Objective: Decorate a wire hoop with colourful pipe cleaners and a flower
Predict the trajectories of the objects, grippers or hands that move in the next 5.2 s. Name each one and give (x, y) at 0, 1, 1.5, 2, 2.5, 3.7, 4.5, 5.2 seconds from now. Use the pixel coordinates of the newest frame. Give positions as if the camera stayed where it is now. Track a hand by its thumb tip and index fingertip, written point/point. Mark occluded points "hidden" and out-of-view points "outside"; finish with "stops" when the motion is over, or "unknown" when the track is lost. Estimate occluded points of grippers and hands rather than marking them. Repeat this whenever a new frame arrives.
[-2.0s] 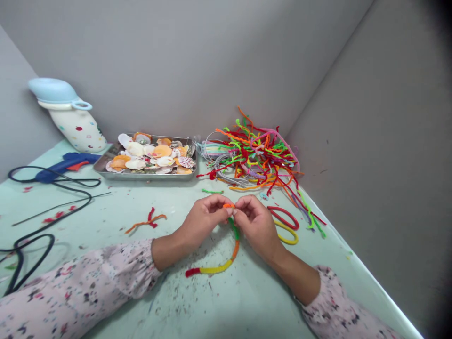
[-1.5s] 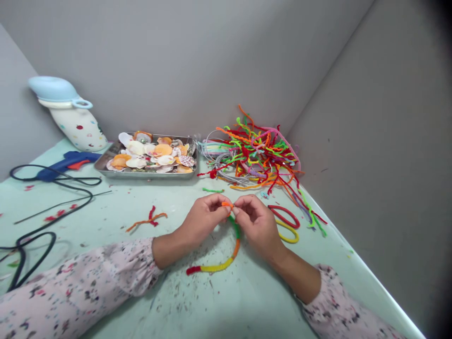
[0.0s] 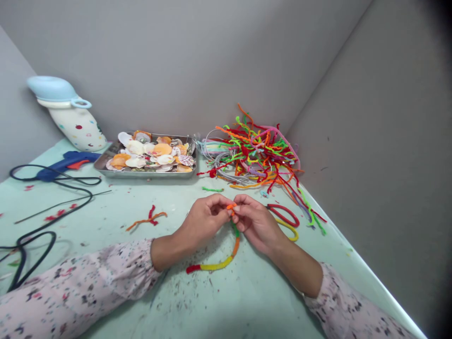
orange pipe cleaner flower: (232, 208) (226, 207) (226, 206) (227, 208) (228, 207) (232, 209) (227, 202) (224, 198)
left hand: (234, 211)/(238, 210) (227, 211)/(231, 211) (227, 211)/(230, 212) (228, 214)/(230, 217) (231, 213)/(232, 215) (232, 213)/(239, 215) (230, 208)/(230, 208) (228, 210)/(230, 201)
right hand: (236, 209)/(236, 203) (236, 209)/(233, 210) (235, 210)/(233, 210) (238, 213)/(235, 215) (238, 209)/(235, 210) (236, 212)/(239, 213) (254, 202)/(250, 206) (244, 203)/(239, 204)

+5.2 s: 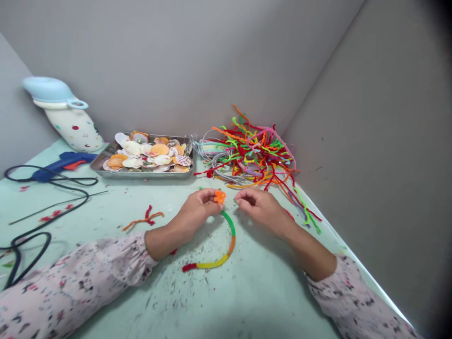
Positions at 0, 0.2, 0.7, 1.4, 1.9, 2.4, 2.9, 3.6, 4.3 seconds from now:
orange pipe cleaner flower: (220, 197) (220, 196) (219, 195) (220, 196) (216, 189) (223, 197) (227, 203) (229, 209) (231, 207)
left hand: (224, 208)/(226, 200) (227, 207)/(225, 196) (226, 207)/(224, 197) (227, 207)/(224, 196) (224, 200)/(220, 191) (227, 201)/(230, 197) (231, 209)/(240, 209) (228, 210)/(235, 214) (233, 210)/(233, 205)
right hand: (240, 202)/(235, 202) (235, 206)/(232, 207) (240, 203)/(234, 205) (236, 211)/(232, 213) (241, 206)/(238, 208) (241, 199)/(235, 200) (236, 207)/(234, 211) (237, 208)/(231, 203) (237, 208)/(231, 207)

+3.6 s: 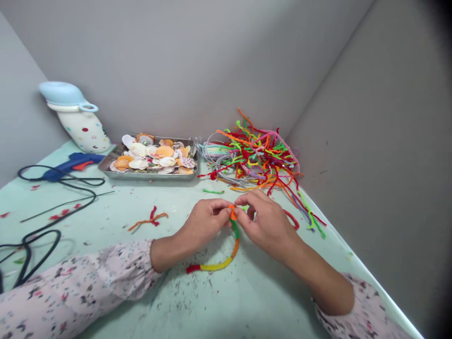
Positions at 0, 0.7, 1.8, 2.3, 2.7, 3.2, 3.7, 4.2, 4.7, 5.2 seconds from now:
left hand: (232, 212)/(239, 217) (237, 213)/(237, 208) (227, 212)/(231, 212) (229, 217)/(235, 217) (229, 214)/(233, 216) (228, 213)/(233, 214) (228, 213)/(232, 212) (229, 210)/(233, 207) (229, 209)/(230, 202) (229, 203)/(228, 207)

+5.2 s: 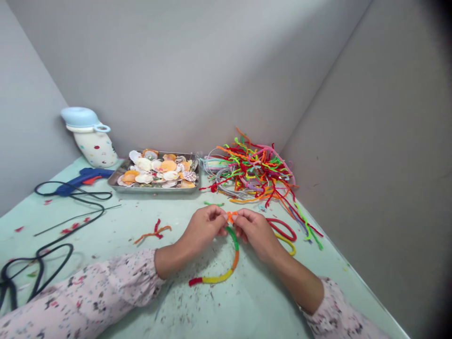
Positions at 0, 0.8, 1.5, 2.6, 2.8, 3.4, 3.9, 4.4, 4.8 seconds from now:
orange pipe cleaner flower: (231, 218) (231, 217) (230, 216) (227, 221) (226, 220) (230, 214) (234, 217) (241, 212) (238, 213)
hoop wrapped in multicoloured pipe cleaners: (237, 255) (237, 255) (237, 255) (237, 255) (237, 255) (237, 255) (237, 256) (247, 262) (246, 263)
left hand: (228, 215)/(228, 220) (226, 221)/(227, 224) (228, 212)/(226, 218) (228, 214)/(227, 220) (227, 213)/(226, 218) (219, 196)/(220, 206) (205, 222)/(202, 223) (227, 216)/(227, 213) (226, 220)/(230, 212)
right hand: (235, 218)/(235, 225) (232, 220)/(232, 228) (227, 220)/(228, 229) (228, 228)/(226, 232) (227, 227)/(228, 230) (231, 214)/(230, 214) (238, 216)/(238, 214) (243, 211)/(242, 213) (239, 212)/(242, 216)

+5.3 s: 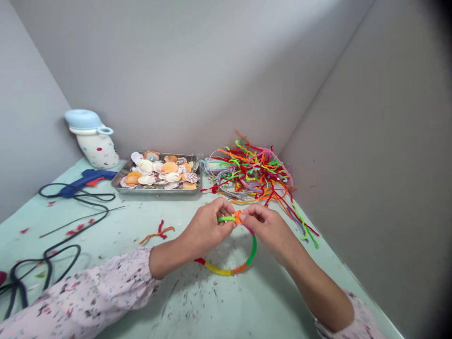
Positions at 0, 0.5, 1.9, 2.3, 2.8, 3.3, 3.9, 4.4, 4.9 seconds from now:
hoop wrapped in multicoloured pipe cleaners: (248, 264) (250, 266) (254, 260) (256, 262) (256, 262) (254, 260) (254, 258) (256, 258) (258, 262)
right hand: (242, 216)/(244, 220) (240, 217)/(242, 221) (245, 215)/(243, 210) (241, 213)/(239, 216) (249, 213)/(248, 217) (245, 215)/(244, 219) (245, 213)/(241, 218) stops

